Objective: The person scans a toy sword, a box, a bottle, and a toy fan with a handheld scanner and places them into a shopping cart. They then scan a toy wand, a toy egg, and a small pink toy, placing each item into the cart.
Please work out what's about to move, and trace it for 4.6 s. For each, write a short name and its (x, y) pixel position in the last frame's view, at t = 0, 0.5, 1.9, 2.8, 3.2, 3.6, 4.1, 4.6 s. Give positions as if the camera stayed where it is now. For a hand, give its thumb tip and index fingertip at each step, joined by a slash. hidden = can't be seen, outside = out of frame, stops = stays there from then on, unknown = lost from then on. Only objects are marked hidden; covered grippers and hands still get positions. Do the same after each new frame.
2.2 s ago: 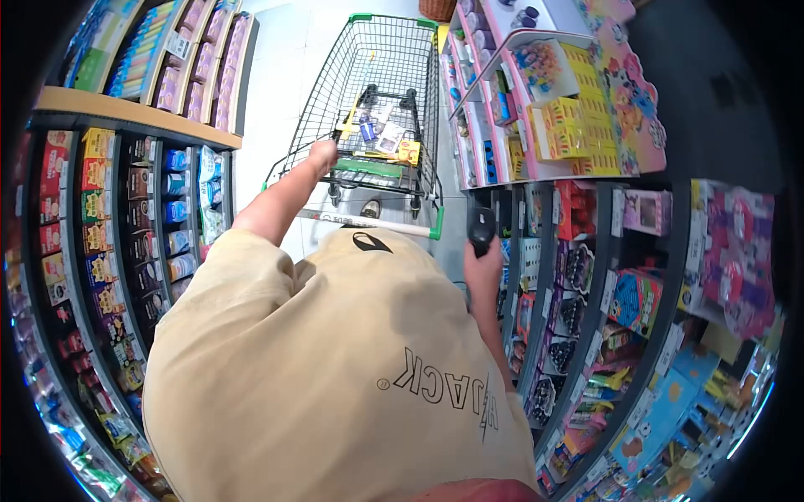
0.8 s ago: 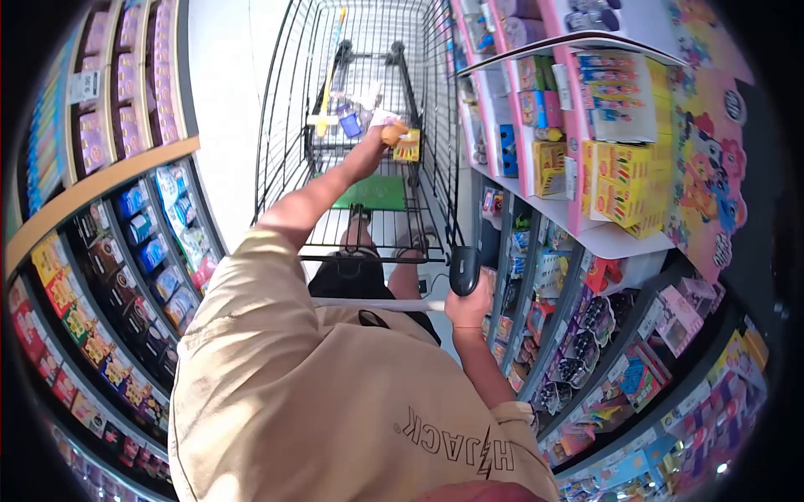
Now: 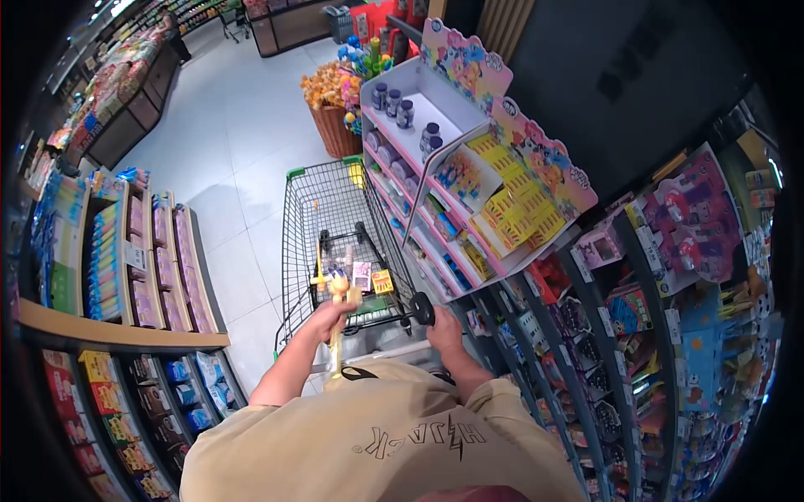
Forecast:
green-trimmed shopping cart: (342, 257) (345, 248) (304, 174) (533, 375) stops
black handheld scanner: (422, 309) (416, 296) (376, 220) (468, 456) (476, 468) (477, 466) (479, 464) (467, 417)
orange animal toy on a stick: (340, 301) (319, 332) (279, 246) (569, 285) (771, 324) (767, 318) (747, 316) (750, 336)
left hand: (351, 306)/(350, 311) (335, 347)/(328, 345) (287, 261)/(287, 262) (571, 310)/(585, 285) unknown
right hand: (430, 325)/(434, 313) (425, 311)/(427, 299) (376, 236)/(386, 227) (466, 458)/(464, 459) (470, 469)/(470, 471) (468, 463)/(467, 465) (475, 460)/(475, 461) (488, 444)/(490, 445)

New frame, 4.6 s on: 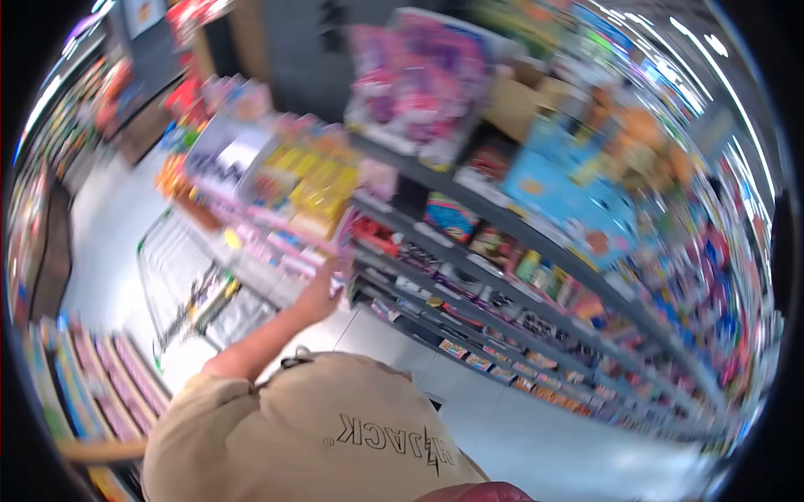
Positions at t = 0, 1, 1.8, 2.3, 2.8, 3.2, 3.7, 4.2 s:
green-trimmed shopping cart: (195, 289) (132, 291) (138, 245) (105, 227) (107, 237) (119, 244) (94, 216) (91, 196)
black handheld scanner: (384, 396) (249, 266) (212, 255) (185, 241) (174, 240) (163, 242) (149, 237) (142, 225)
yellow toy sword: (202, 316) (202, 316) (202, 316) (202, 316) (202, 316) (181, 312) (150, 293) (146, 218)
left hand: (341, 287)/(340, 260) (184, 348)/(176, 352) (184, 352)/(184, 359) (144, 290)/(147, 295) (156, 296)/(158, 294) (156, 297)/(158, 297) (132, 274)/(128, 274) (120, 215)/(121, 213)
right hand: (435, 412)/(441, 412) (249, 278)/(254, 268) (216, 261)/(216, 253) (189, 245)/(187, 238) (176, 242)/(174, 236) (163, 245)/(162, 241) (151, 237)/(149, 232) (147, 229)/(144, 221)

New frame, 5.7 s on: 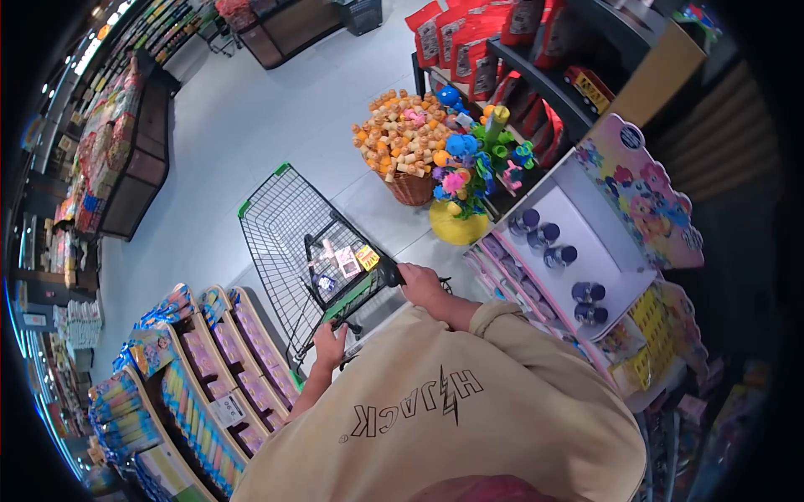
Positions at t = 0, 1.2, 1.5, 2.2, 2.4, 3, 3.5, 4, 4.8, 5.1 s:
green-trimmed shopping cart: (314, 257) (363, 338) (380, 358) (396, 403) (394, 428) (386, 409) (390, 395) (364, 388) (399, 327) (399, 327)
black handheld scanner: (391, 272) (525, 435) (537, 454) (504, 442) (484, 436) (486, 435) (472, 427) (466, 405) hidden hidden
purple-capped bottle: (327, 285) (327, 285) (327, 285) (327, 285) (327, 285) (376, 369) (385, 368) (396, 374) (464, 320) (560, 292)
left hand: (345, 325)/(334, 322) (383, 393)/(373, 394) (399, 411)/(388, 412) (424, 449)/(415, 444) (405, 463)/(412, 444) (394, 378)/(375, 379) (389, 373)/(389, 370) (396, 392)/(398, 381) (482, 342)/(483, 317) (572, 319)/(587, 293)
right hand: (404, 285)/(401, 271) (519, 443)/(528, 437) (531, 461)/(538, 456) (500, 452)/(508, 444) (485, 446)/(490, 438) (488, 443)/(488, 436) (482, 433)/(479, 426) (472, 416)/(477, 407) unknown

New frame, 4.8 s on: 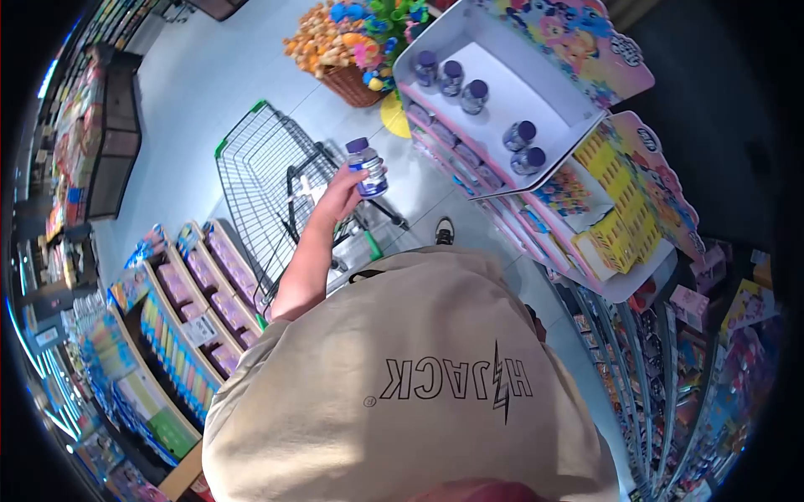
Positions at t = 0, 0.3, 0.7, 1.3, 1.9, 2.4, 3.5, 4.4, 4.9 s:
green-trimmed shopping cart: (289, 188) (289, 188) (289, 188) (270, 198) (239, 204) (246, 189) (258, 185) (275, 195) (292, 200)
black handheld scanner: hidden hidden hidden hidden (321, 198) (323, 206) (326, 206) (350, 222) (501, 323)
purple-capped bottle: (367, 168) (477, 131) (492, 128) stops
yellow box: (388, 249) (388, 249) (388, 249) (388, 249) (388, 249) (388, 249) hidden (305, 215) (361, 248)
pink toy box: (366, 249) (366, 249) (366, 249) (366, 249) (366, 249) (366, 249) (347, 183) (282, 213) (451, 295)
left hand: (367, 173)/(374, 153) (483, 148)/(492, 112) (489, 135)/(503, 107) (311, 232)/(296, 218) (299, 232)/(299, 230) (316, 202)/(302, 202) (340, 185)/(336, 193) (280, 234)/(283, 219) (422, 313)/(430, 292)

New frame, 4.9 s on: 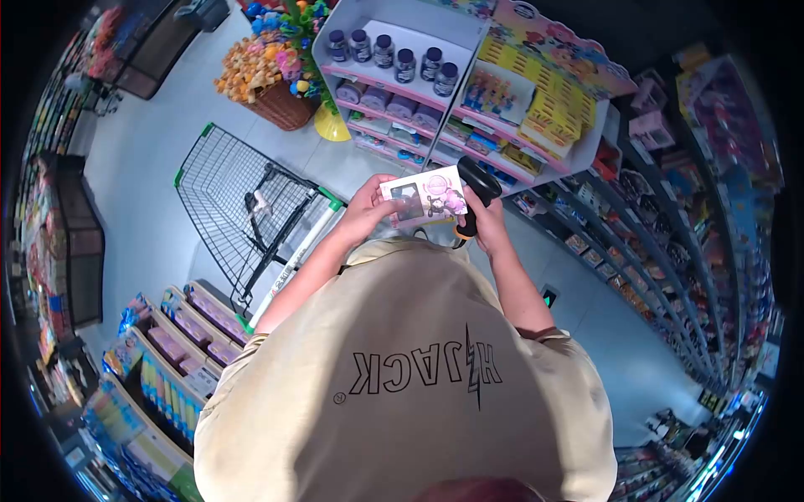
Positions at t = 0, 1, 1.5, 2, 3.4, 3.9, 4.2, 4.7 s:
black handheld scanner: (477, 183) (561, 212) (592, 192) (623, 216) (644, 223) (639, 242) (638, 244) (623, 232)
yellow box: (326, 190) (516, 186) (566, 140) (552, 124) hidden (539, 123) stops
pink toy box: (423, 197) (477, 237) (538, 189) (579, 197) (635, 171) (652, 160) (656, 156) (651, 146)
left hand: (398, 201)/(398, 183) (497, 187)/(497, 182) (562, 143)/(556, 136) (548, 126)/(551, 114) (667, 181)/(680, 163) (682, 182)/(697, 175) (683, 177)/(697, 170) (621, 175)/(636, 172)
right hand: (465, 189)/(462, 191) (534, 213)/(543, 209) (577, 204)/(581, 183) (608, 214)/(611, 203) (632, 218)/(635, 213) (630, 236)/(632, 236) (629, 239)/(632, 238) (615, 229)/(613, 229)

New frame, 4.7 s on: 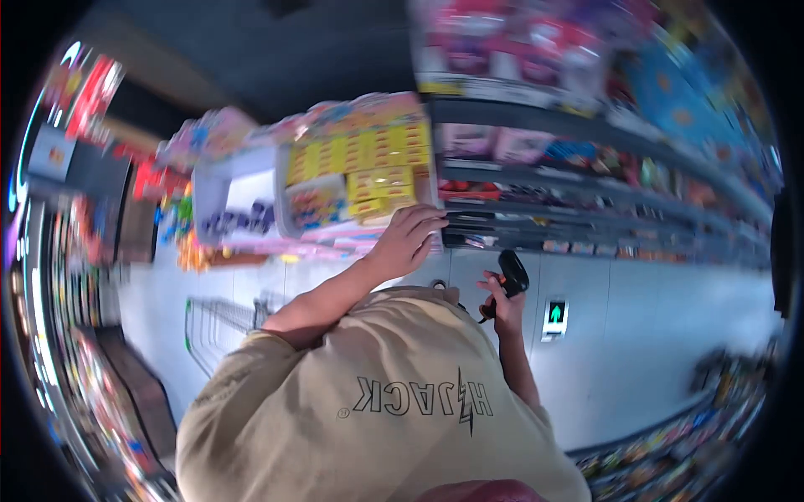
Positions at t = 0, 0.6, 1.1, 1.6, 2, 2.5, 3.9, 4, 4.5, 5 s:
green-trimmed shopping cart: (220, 329) (220, 329) (174, 407) (169, 378) (161, 350) (158, 344) (148, 336) (145, 331) (157, 312) (157, 312)
black handheld scanner: (511, 274) (378, 263) (266, 338) (233, 338) (216, 321) (204, 313) (191, 312) (189, 308) (215, 269) (226, 262)
white toy wand: (253, 340) (253, 340) (253, 340) (253, 340) (253, 340) (253, 340) (165, 316) (160, 300) (159, 229) (181, 206)
left hand: (429, 237)/(443, 220) (265, 345)/(252, 338) (253, 402)/(246, 405) (253, 395)/(260, 407) (243, 382)/(251, 392) (215, 344)/(220, 352) (154, 327)/(154, 322) (149, 313)/(148, 308) (150, 247)/(149, 241) (176, 221)/(173, 217)
right hand: (491, 279)/(496, 276) (381, 288)/(376, 282) (275, 349)/(270, 338) (240, 343)/(237, 334) (222, 326)/(219, 316) (206, 317)/(205, 311) (194, 313)/(192, 307) (191, 309)/(191, 302) (215, 279)/(218, 267) (226, 273)/(226, 257)

